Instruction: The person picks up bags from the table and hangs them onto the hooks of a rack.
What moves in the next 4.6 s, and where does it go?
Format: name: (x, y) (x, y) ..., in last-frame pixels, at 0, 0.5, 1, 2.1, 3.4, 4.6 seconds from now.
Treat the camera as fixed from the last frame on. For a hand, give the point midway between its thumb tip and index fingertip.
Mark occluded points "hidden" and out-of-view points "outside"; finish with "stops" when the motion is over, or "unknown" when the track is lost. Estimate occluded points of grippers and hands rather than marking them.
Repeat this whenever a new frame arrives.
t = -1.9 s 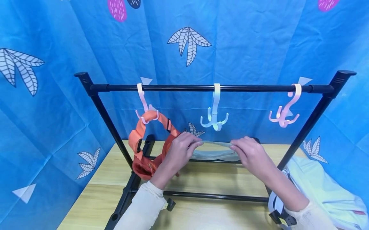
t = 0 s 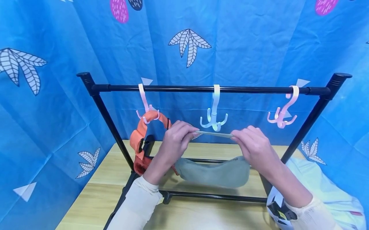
green shoulder bag: (214, 172) (214, 170) (214, 165) (214, 161) (213, 171) (210, 178)
left hand: (196, 133) (195, 128) (194, 123) (194, 115) (195, 126) (193, 133)
right hand: (229, 138) (230, 134) (231, 128) (229, 119) (230, 130) (223, 139)

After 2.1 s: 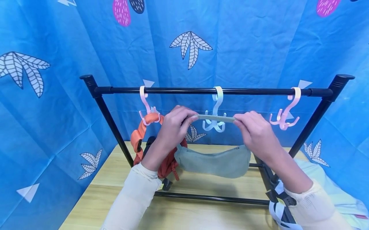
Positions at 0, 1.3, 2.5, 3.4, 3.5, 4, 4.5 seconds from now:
green shoulder bag: (216, 162) (215, 173) (211, 179) stops
left hand: (196, 116) (196, 127) (195, 135) (191, 142) (190, 143) (186, 145) (182, 146)
right hand: (230, 121) (232, 131) (225, 140) (223, 148) (223, 149) (223, 153) (225, 156)

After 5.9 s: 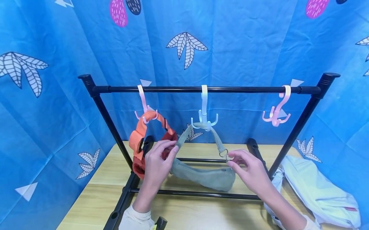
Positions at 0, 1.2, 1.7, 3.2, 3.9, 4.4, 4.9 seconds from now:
left hand: (175, 146) (196, 158) (205, 165) (232, 182) (243, 190) (250, 194) (257, 196)
right hand: (226, 159) (235, 169) (239, 174) (256, 195) (265, 202) (271, 209) (273, 215)

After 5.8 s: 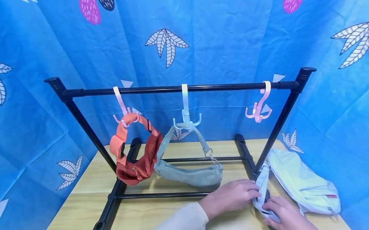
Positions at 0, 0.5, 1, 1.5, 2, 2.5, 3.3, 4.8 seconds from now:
white shoulder bag: (300, 182) (300, 181) (300, 182) (300, 182) (302, 186) (304, 189) (302, 189) (292, 200)
left hand: (256, 197) (262, 202) (263, 202) (262, 201) (263, 203) (265, 198) (267, 188) (270, 174)
right hand: (262, 217) (262, 217) (263, 217) (265, 215) (266, 212) (262, 208) (265, 197) (292, 177)

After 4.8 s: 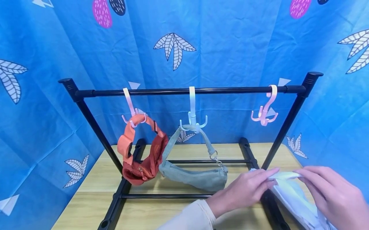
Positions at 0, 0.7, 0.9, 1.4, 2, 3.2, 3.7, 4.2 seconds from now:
white shoulder bag: (299, 203) (298, 203) (301, 203) (308, 202) (307, 196) (275, 180) (268, 174) (258, 167)
left hand: (276, 177) (280, 173) (281, 172) (291, 165) (286, 150) (265, 132) (258, 124) (252, 114)
right hand: (299, 180) (307, 171) (311, 169) unknown

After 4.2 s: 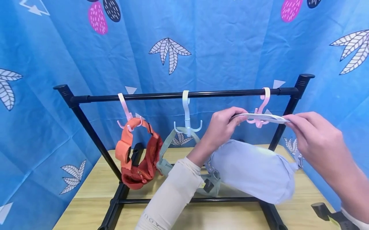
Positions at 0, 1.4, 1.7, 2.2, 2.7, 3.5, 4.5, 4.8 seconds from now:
white shoulder bag: (253, 169) (246, 163) (245, 163) (246, 167) (245, 168) (243, 170) stops
left hand: (246, 116) (245, 103) (245, 106) (244, 111) (244, 117) (245, 128) (237, 135) (234, 135)
right hand: (285, 120) (276, 121) (274, 122) (273, 125) (275, 130) (275, 134) (271, 140) (269, 142)

